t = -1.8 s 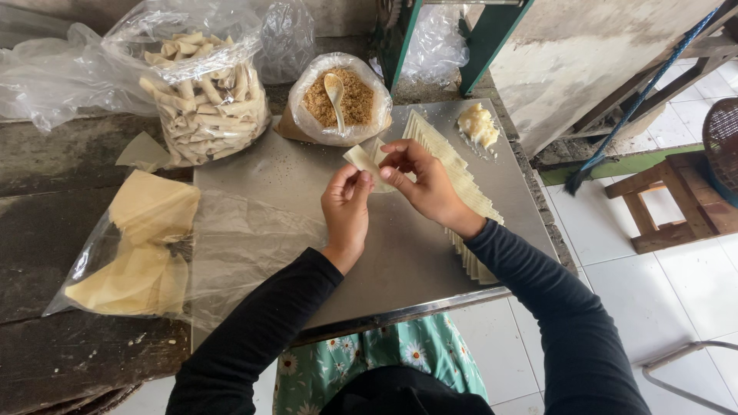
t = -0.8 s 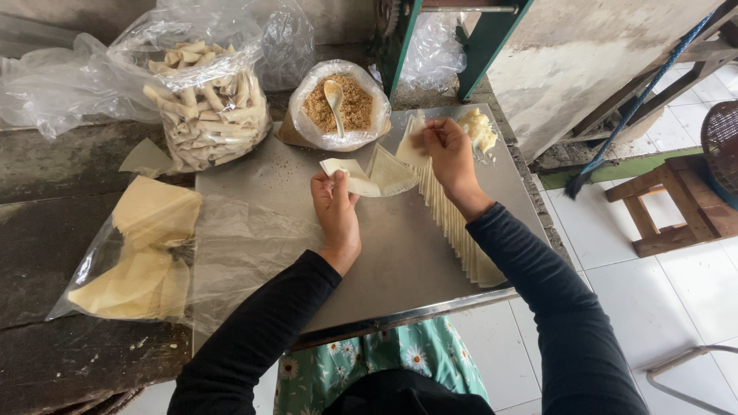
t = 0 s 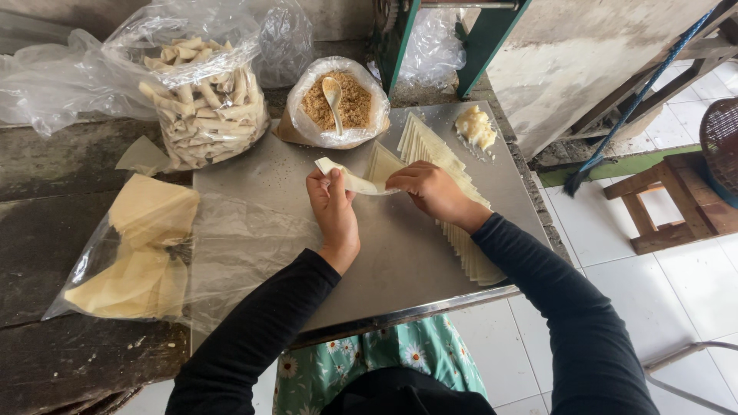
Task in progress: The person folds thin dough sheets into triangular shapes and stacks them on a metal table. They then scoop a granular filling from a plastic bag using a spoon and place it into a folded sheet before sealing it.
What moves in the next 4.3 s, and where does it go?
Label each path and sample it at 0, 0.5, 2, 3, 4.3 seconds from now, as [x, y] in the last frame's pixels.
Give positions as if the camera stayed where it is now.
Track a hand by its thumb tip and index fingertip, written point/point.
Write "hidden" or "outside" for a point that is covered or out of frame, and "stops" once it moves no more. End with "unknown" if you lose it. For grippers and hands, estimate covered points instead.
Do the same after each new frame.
thin triangular dough sheet: [345, 176] [349, 177] [343, 182] [345, 180] [396, 190]
thin triangular dough sheet: hidden hidden [423, 134] [387, 187] hidden
left hand: [334, 173]/[332, 170] [337, 172]/[336, 170] [321, 177]/[326, 172] [324, 175]/[330, 169] [374, 190]/[364, 202]
right hand: [410, 190]/[390, 185] [400, 197]/[385, 186] [426, 128]/[423, 128] [397, 200]/[390, 196] [408, 174]/[409, 174]

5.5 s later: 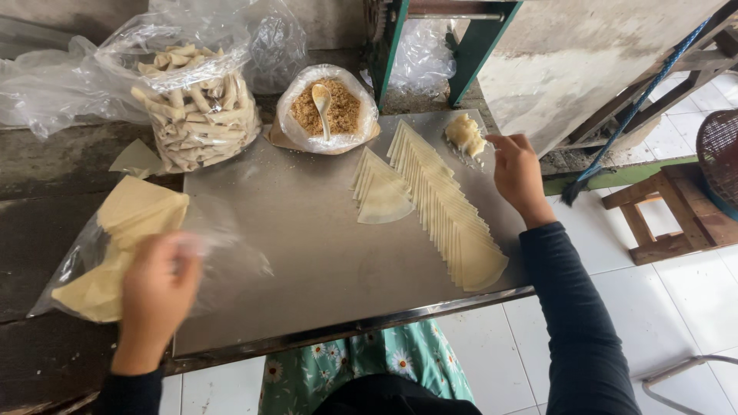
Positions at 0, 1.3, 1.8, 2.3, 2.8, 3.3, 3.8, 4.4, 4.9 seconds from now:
clear plastic bag holding flat dough sheets: [144, 254] [115, 266] stops
right hand: [499, 151]/[488, 135] [487, 170]/[471, 158] [487, 168]/[466, 150] [479, 164]/[467, 151] [405, 188]/[382, 181] [413, 176]/[378, 167] [404, 186]/[370, 187] [397, 158]/[362, 160] [394, 157]/[379, 148]

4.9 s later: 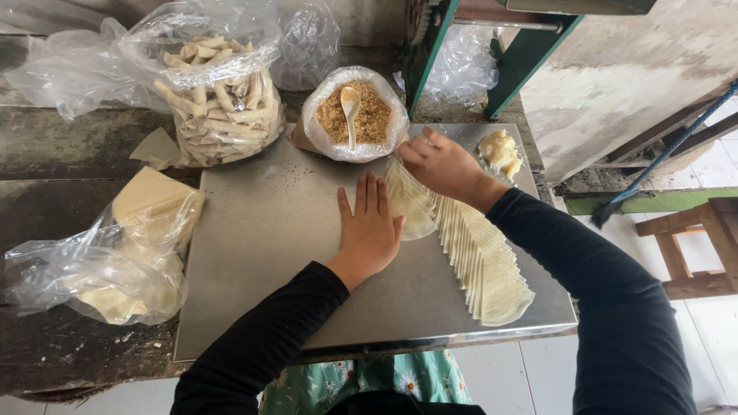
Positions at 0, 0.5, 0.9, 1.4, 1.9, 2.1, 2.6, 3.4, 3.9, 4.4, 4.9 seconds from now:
left hand: [400, 219]/[378, 181] [427, 233]/[393, 181] [489, 273]/[454, 215] [485, 276]/[449, 219] [488, 278]/[443, 221] [488, 278]/[443, 220] [488, 277]/[442, 221] [489, 276]/[443, 220] [490, 275]/[442, 219] [490, 275]/[443, 218] [538, 300]/[542, 257]
right hand: [420, 164]/[405, 153] [501, 232]/[472, 211] [516, 281]/[474, 253] [500, 262]/[472, 241] [515, 257]/[477, 264] [514, 257]/[475, 261] [494, 234]/[461, 232] [525, 166]/[497, 144] [525, 179]/[499, 156] [524, 192]/[493, 179] [503, 232]/[458, 221]

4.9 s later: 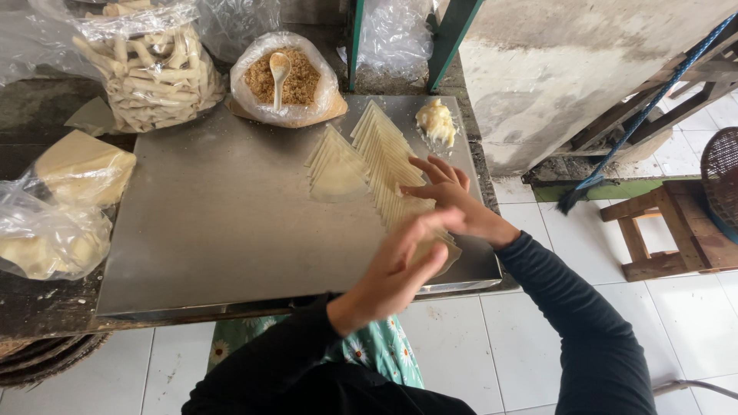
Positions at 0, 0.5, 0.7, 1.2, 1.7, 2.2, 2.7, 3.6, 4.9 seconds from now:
left hand: [439, 249]/[454, 214] [381, 317]/[466, 312] [428, 226]/[391, 164] [418, 247]/[375, 174] [419, 239]/[375, 173] [419, 240]/[377, 171] [419, 236]/[376, 171] [413, 202]/[371, 156] [411, 207]/[373, 161]
right hand: [443, 203]/[399, 193] [435, 191]/[397, 180] [433, 192]/[400, 179] [440, 183]/[408, 168] [430, 199]/[397, 195] [422, 171]/[385, 168] [410, 143]/[377, 137] [416, 146]/[388, 127] [399, 137]/[368, 125]

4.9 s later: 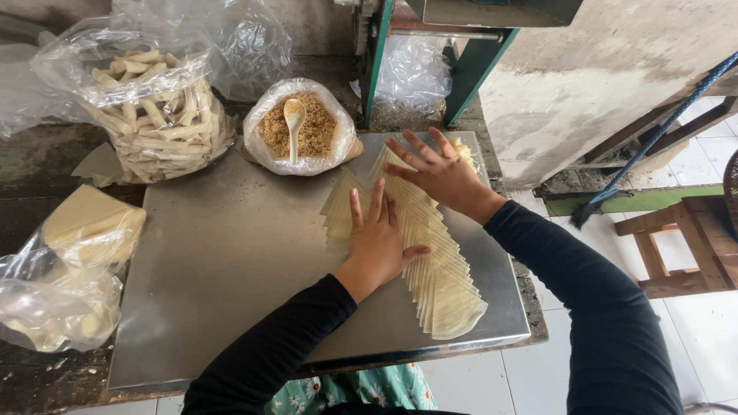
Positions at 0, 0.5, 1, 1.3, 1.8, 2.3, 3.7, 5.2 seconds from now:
left hand: [430, 251]/[388, 200] [432, 251]/[389, 197] [431, 244]/[389, 199] [411, 214]/[373, 180] [413, 213]/[373, 182] [403, 217]/[379, 183] [438, 340]/[440, 321] [361, 275]/[353, 259]
right hand: [415, 176]/[383, 165] [412, 146]/[386, 128] [438, 152]/[396, 128] [420, 168]/[388, 148] [419, 163]/[389, 156] [430, 149]/[400, 129] [493, 280]/[465, 279] [430, 284]/[419, 266]

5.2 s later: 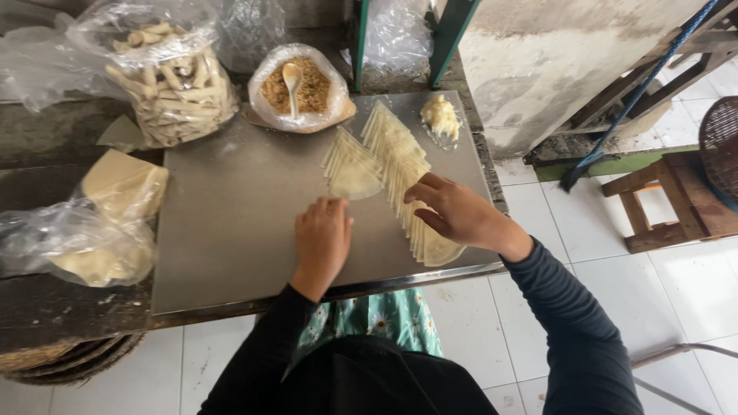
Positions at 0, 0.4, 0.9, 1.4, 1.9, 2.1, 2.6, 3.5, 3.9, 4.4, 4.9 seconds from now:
thin triangular dough sheet: [354, 180] [354, 180] [354, 180] [354, 180] [347, 175] [358, 163] [347, 137] [277, 168] stops
cream plastic spoon: [292, 83] [292, 83] [292, 83] [292, 83] [292, 83] [292, 83] [292, 83] [292, 83] [296, 72] [312, 67] [321, 74]
left hand: [355, 220]/[347, 206] [328, 187]/[325, 187] [322, 197]/[321, 185] [327, 187]/[325, 184] [332, 191]/[333, 174] [336, 186]/[342, 171] [306, 171]/[310, 161] [284, 186]/[272, 182] [286, 185]/[279, 177] [284, 186]/[280, 178] [285, 191]/[279, 179]
right hand: [416, 215]/[406, 200] [355, 206]/[348, 184] [364, 185]/[362, 166] [335, 200]/[341, 176] [361, 169]/[362, 163] [378, 147]/[376, 137] [368, 114]/[364, 104] [286, 115]/[301, 88] [304, 91]/[307, 76] [326, 53]/[326, 50] [345, 59]/[335, 60]

